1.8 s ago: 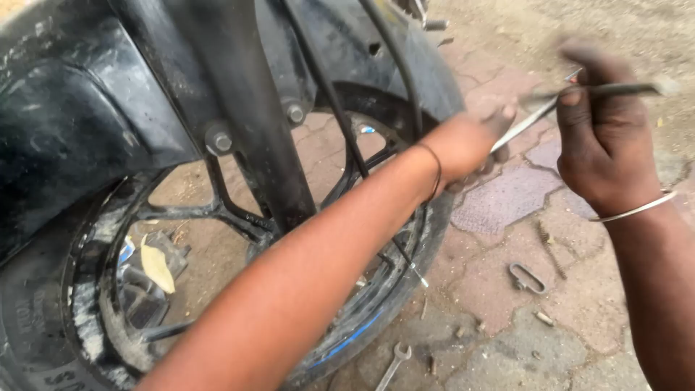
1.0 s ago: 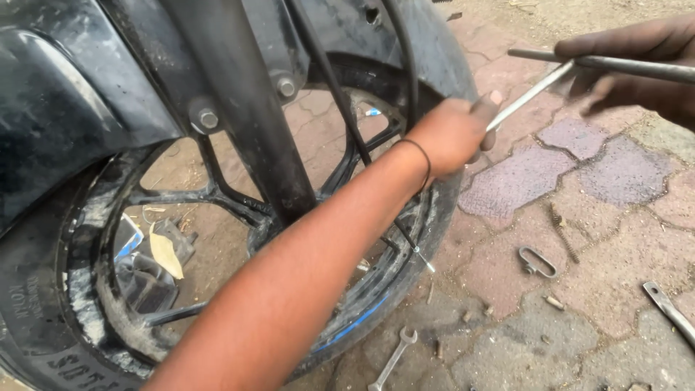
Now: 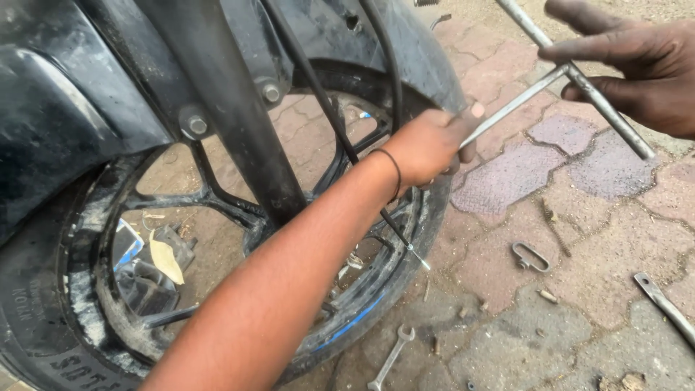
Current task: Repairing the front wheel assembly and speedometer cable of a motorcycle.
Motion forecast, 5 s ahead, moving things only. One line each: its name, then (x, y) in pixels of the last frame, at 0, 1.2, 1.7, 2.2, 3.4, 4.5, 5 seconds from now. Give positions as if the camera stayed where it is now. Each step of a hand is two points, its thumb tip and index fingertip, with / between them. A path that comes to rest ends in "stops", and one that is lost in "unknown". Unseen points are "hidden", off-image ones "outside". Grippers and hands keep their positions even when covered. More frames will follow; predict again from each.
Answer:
T-handle socket wrench: (508, 109) (506, 110) (501, 107) (506, 106) (493, 106) (477, 141) (482, 143)
left hand: (482, 109)/(464, 159) (471, 117)/(454, 166) (464, 118)/(450, 165) (462, 117)/(449, 166) (452, 129)/(436, 166) (586, 82)/(528, 56) (568, 108)/(570, 124)
right hand: (568, 87)/(546, 54) (588, 65)/(564, 53) (560, 78)/(560, 8) (552, 114)/(552, 74) (546, 78)/(537, 89) (576, 106)/(545, 89) (449, 18)/outside

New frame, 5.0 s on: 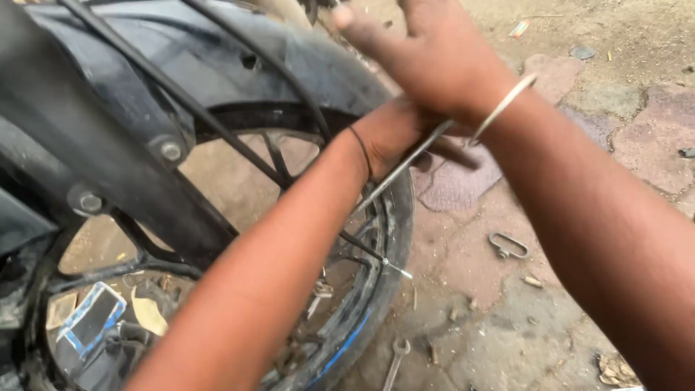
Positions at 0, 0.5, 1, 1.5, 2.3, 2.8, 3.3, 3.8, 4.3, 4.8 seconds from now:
T-handle socket wrench: (410, 159) (432, 107) (451, 109) (434, 100) (400, 150) (434, 122) (420, 113) (408, 128) (409, 115) (414, 135)
left hand: (480, 112)/(491, 124) (448, 63)/(443, 140) (440, 89)/(447, 148) (419, 99)/(401, 99) (411, 32)/(457, 78) (418, 146)/(411, 145) (402, 137)/(402, 150) (397, 148)/(395, 143) (393, 139)/(394, 142) (396, 147)/(397, 155)
right hand: (344, 51)/outside (440, 76)/(435, 84) (502, 26)/(455, 72) (424, 92)/(453, 58) (397, 34)/(428, 28) (420, 101)/(417, 84) (487, 30)/(441, 68) (423, 79)/(448, 91) (428, 89)/(413, 66) (438, 104)/(449, 107)

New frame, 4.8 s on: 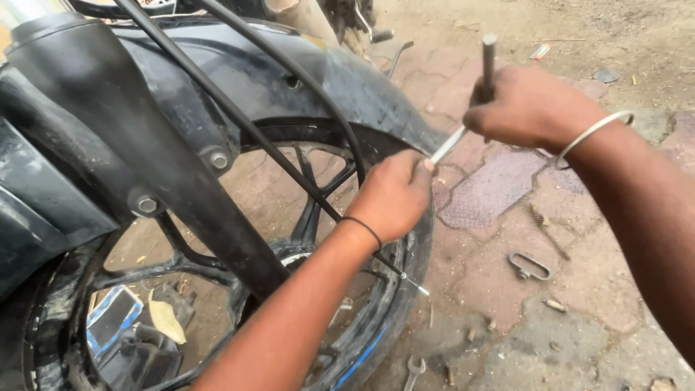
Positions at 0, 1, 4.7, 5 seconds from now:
T-handle socket wrench: (445, 148) (461, 124) (419, 172) (413, 176)
right hand: (470, 118)/(479, 122) (571, 18)/(495, 61) (429, 102)/(479, 64) (417, 106)/(476, 60)

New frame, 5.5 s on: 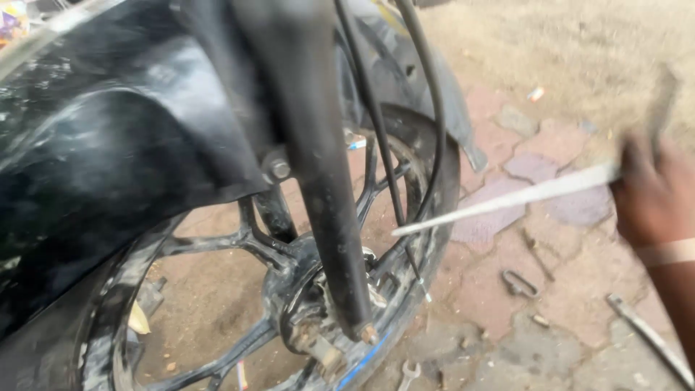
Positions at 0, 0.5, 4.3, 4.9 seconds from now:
black brake cable with threaded metal tip: (376, 119) (376, 119) (412, 95) (428, 79)
right hand: (625, 139)/(618, 165) (566, 354)/(576, 326) (411, 137)/(425, 141) (411, 147)/(428, 100)

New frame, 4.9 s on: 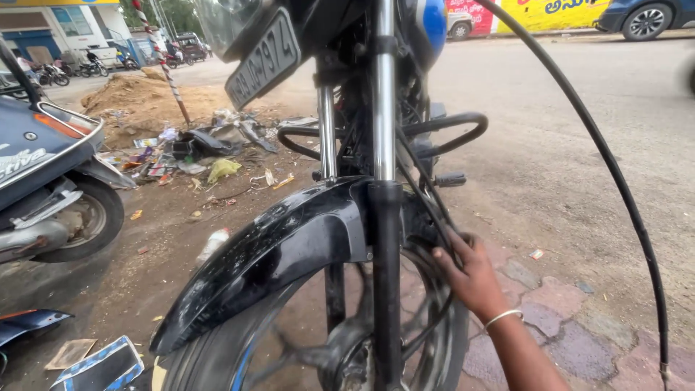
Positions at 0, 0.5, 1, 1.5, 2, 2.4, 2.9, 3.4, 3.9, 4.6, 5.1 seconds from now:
black brake cable with threaded metal tip: (443, 217) (479, 263) (468, 247) (516, 231) (492, 234) (475, 244) (502, 258) (532, 256) (526, 256) (491, 258) (533, 253)
right hand: (435, 255)/(445, 228) (508, 326)/(511, 309) (482, 289)/(482, 288) (515, 236)/(498, 244) (492, 237)/(479, 246) (469, 269)/(475, 260) outside/(436, 389) (471, 356)/(448, 355) (462, 364)/(442, 361) (422, 380)/(416, 374) (468, 335)/(459, 340)

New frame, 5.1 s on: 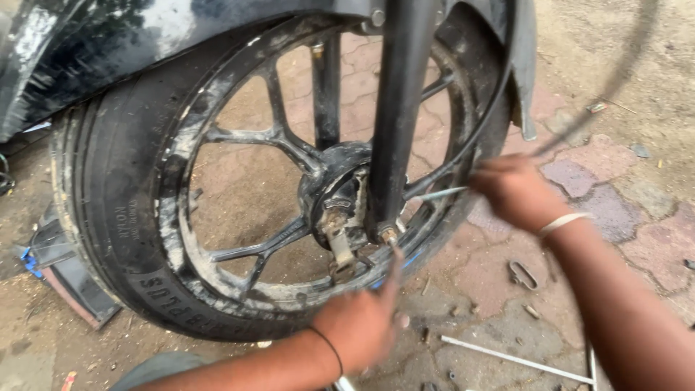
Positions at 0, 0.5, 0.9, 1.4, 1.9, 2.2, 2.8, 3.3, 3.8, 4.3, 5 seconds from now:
black brake cable with threaded metal tip: (614, 81) (586, 104) (536, 102) (521, 105) (527, 110) (528, 119) (523, 118) (579, 134) (508, 107) (553, 107) (585, 136)
left hand: (400, 323)/(390, 261) (353, 344)/(334, 328) (327, 284)/(317, 285) (354, 278)/(346, 286) (362, 273)/(355, 274) (351, 265)/(353, 257) (362, 264)/(362, 259) (363, 264)/(359, 258) (364, 257)/(351, 251) (367, 254)/(355, 249) (361, 261)/(350, 250)
right hand: (475, 182)/(462, 187) (459, 203)/(448, 204) (417, 218)/(412, 216) (424, 218)/(408, 222) (428, 219)/(409, 221) (407, 223)/(405, 215) (416, 224)/(407, 219) (485, 188)/(479, 186) (458, 140)/(506, 109) (538, 123)/(525, 157) (670, 69)/(668, 101)

